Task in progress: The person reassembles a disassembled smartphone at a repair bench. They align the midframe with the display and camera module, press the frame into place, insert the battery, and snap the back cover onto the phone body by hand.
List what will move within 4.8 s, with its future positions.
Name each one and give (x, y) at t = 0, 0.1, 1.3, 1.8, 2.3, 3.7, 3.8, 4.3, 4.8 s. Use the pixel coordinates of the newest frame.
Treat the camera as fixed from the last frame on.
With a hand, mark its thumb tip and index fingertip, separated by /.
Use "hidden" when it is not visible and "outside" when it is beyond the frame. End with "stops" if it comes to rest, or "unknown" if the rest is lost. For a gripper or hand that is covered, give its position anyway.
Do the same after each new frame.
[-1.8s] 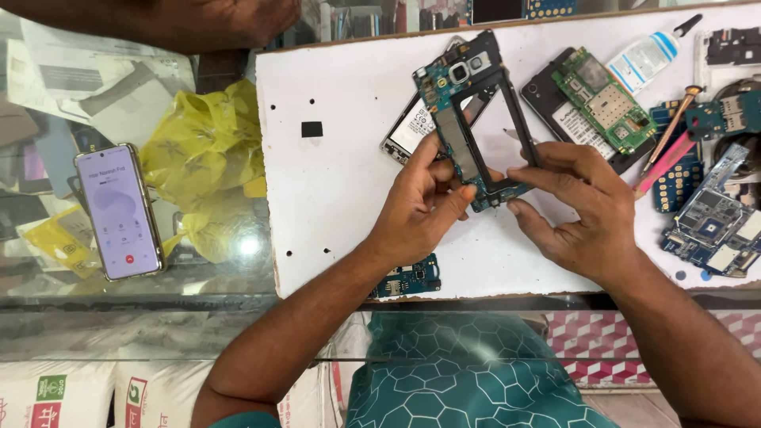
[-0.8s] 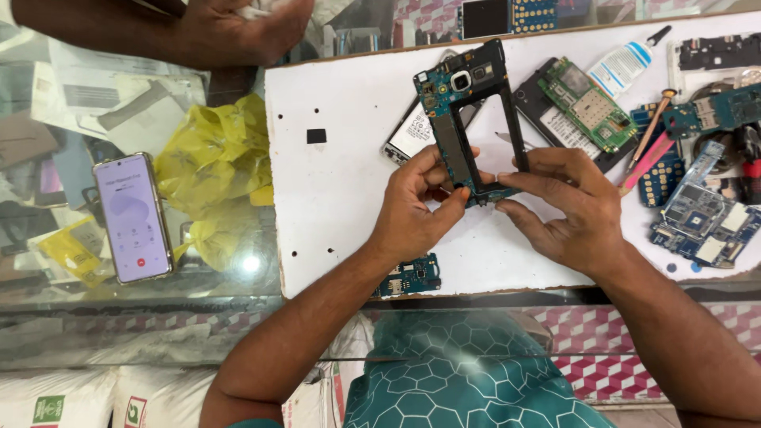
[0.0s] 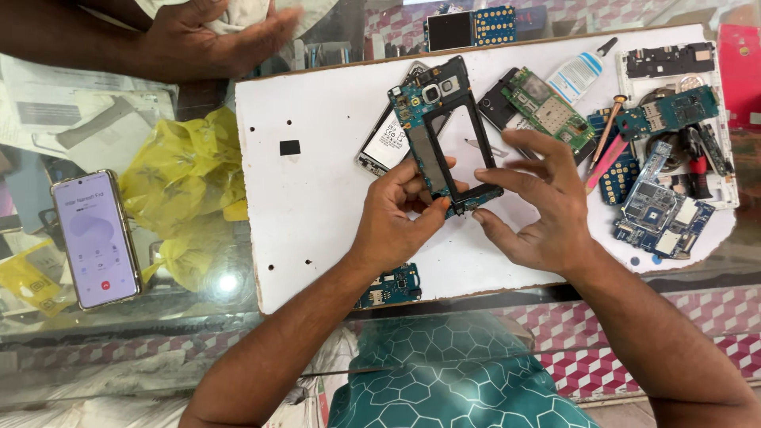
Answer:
black phone midframe with blue circuit board: (447, 134) (451, 139) (462, 141) (463, 142) (459, 141) (456, 141) (457, 141) (456, 139) (479, 154)
left hand: (447, 204)/(452, 161) (449, 209)/(455, 166) (457, 213)/(466, 168) (461, 212)/(466, 166) (462, 215)/(464, 169) (463, 212)/(462, 168) (464, 212)/(463, 167) (464, 213)/(462, 167) (469, 229)/(472, 177)
right hand: (478, 214)/(481, 175) (482, 215)/(482, 180) (475, 216)/(467, 199) (473, 212)/(470, 194) (470, 213)/(462, 196) (473, 212)/(463, 198) (472, 213)/(463, 197) (472, 212)/(477, 176) (479, 225)/(476, 158)

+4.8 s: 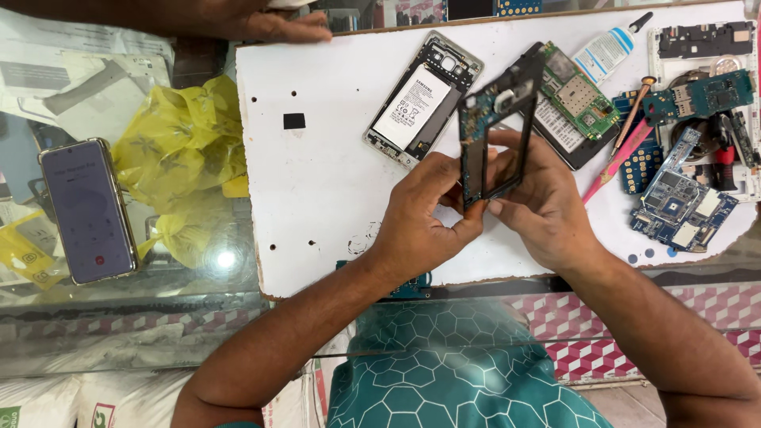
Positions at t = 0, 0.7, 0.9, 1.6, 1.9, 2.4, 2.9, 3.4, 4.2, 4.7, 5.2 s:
black phone midframe with blue circuit board: (497, 133) (523, 151) (527, 153) (531, 158) (528, 157) (517, 162) (504, 157) (504, 156) (483, 127) (468, 128) (461, 132)
left hand: (481, 213)/(489, 158) (480, 217)/(497, 156) (477, 218)/(500, 161) (473, 217)/(499, 166) (474, 214)/(497, 164) (471, 219)/(486, 165) (473, 218)/(482, 168) (472, 220)/(482, 168) (474, 204)/(479, 160) (471, 201)/(473, 163) (466, 202)/(469, 166)
right hand: (492, 209)/(493, 138) (497, 213)/(498, 160) (493, 217)/(498, 165) (484, 213)/(492, 173) (483, 210)/(490, 172) (480, 214)/(485, 171) (479, 214)/(485, 174) (479, 214)/(487, 174) (481, 202)/(476, 162) (480, 200)/(480, 148) (470, 208)/(475, 149)

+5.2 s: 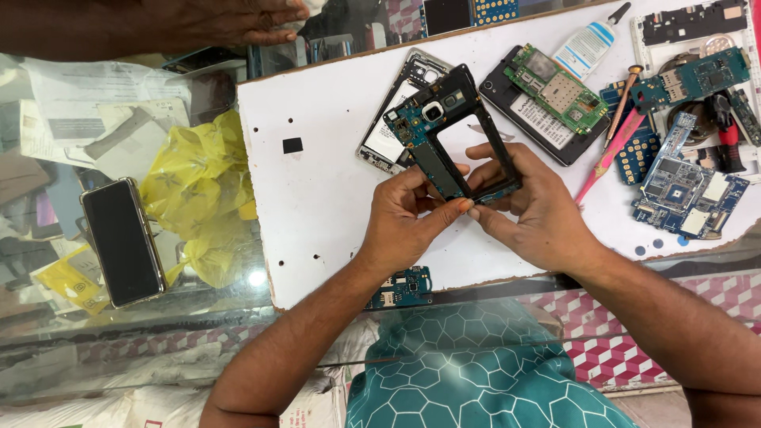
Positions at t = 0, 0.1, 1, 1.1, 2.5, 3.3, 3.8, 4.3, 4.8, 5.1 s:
black phone midframe with blue circuit board: (453, 140) (454, 142) (461, 153) (462, 157) (462, 115) (498, 144) (509, 151) (517, 150) stops
left hand: (466, 208)/(465, 173) (467, 208)/(465, 174) (469, 211)/(470, 182) (468, 212)/(468, 183) (461, 184)/(459, 155) (475, 211)/(471, 164) (475, 217)/(482, 171) (477, 214)/(485, 167) stops
right hand: (470, 213)/(469, 155) (471, 213)/(469, 156) (472, 213)/(470, 165) (472, 215)/(472, 166) (464, 191)/(463, 145) (481, 208)/(481, 152) (488, 210)/(484, 161) stops

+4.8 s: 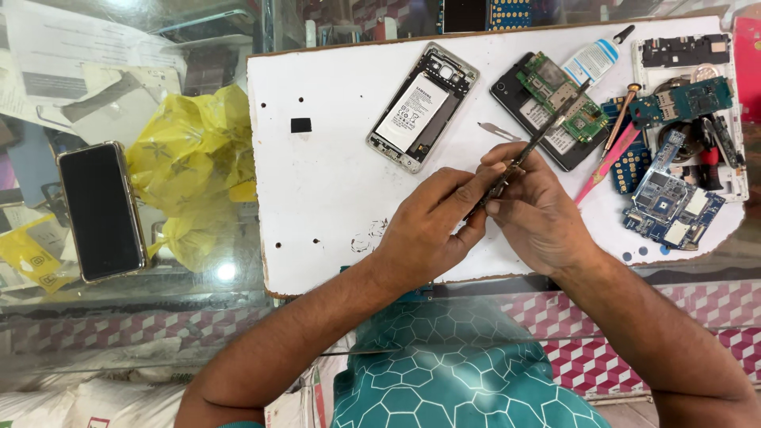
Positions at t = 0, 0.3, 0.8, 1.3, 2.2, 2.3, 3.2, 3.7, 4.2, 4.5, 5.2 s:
black phone midframe with blue circuit board: (527, 151) (526, 151) (530, 154) (523, 157) (458, 157) (452, 142) (450, 142) stops
left hand: (480, 211)/(499, 163) (481, 214)/(500, 163) (480, 216)/(500, 168) (481, 217)/(496, 168) (471, 213)/(481, 174) (462, 195)/(471, 163) (465, 195)/(471, 162) (465, 192)/(469, 162) (461, 187)/(466, 158) stops
right hand: (492, 208)/(493, 159) (492, 209)/(493, 159) (491, 212)/(496, 163) (490, 213)/(491, 166) (503, 225)/(504, 128) (501, 218)/(527, 141) (493, 213)/(489, 183) (490, 213)/(488, 185) (489, 209)/(489, 179) stops

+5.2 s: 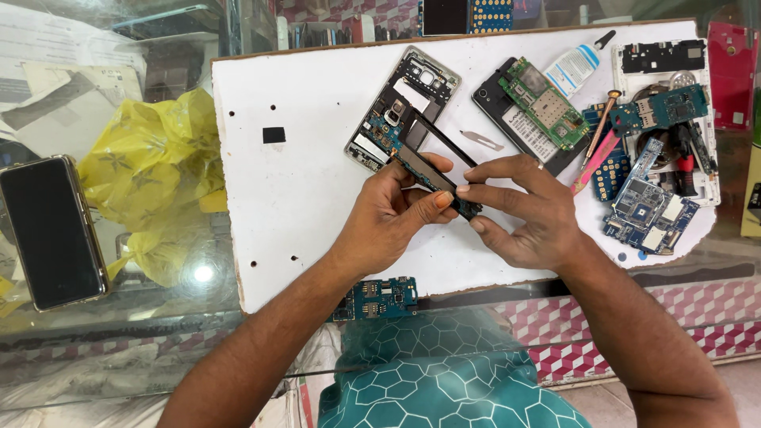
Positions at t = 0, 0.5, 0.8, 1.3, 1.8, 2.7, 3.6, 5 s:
black phone midframe with blue circuit board: (426, 149) (425, 150) (425, 150) (424, 149) (423, 148) (420, 148) (416, 157) (427, 172)
left hand: (443, 198)/(447, 169) (442, 196)/(447, 168) (442, 197)/(447, 168) (442, 194)/(447, 165) (440, 193)/(445, 164) (438, 192)/(444, 162) (445, 204)/(438, 177) (456, 224)/(450, 193)
right hand: (470, 220)/(465, 189) (470, 219)/(465, 191) (471, 219)/(467, 190) (472, 217)/(466, 187) (469, 219)/(466, 185) (466, 216)/(464, 188) (473, 209)/(478, 185) (484, 200)/(486, 201)

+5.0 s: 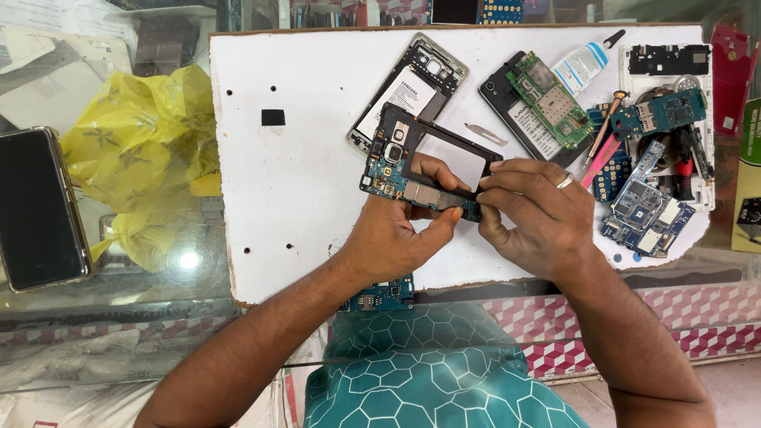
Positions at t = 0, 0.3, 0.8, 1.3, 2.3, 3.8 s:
black phone midframe with blue circuit board: (429, 163) (429, 162) (425, 166) (424, 169) (425, 185) (446, 232)
left hand: (456, 217)/(451, 186) (455, 215)/(450, 184) (465, 225)/(455, 188) (468, 227)/(466, 192) (460, 230)/(462, 204) (468, 243)/(466, 212)
right hand: (485, 194)/(487, 195) (485, 195)/(488, 199) (480, 198)/(485, 198) (477, 202)/(482, 202) (479, 211)/(478, 213) (480, 239)/(492, 203)

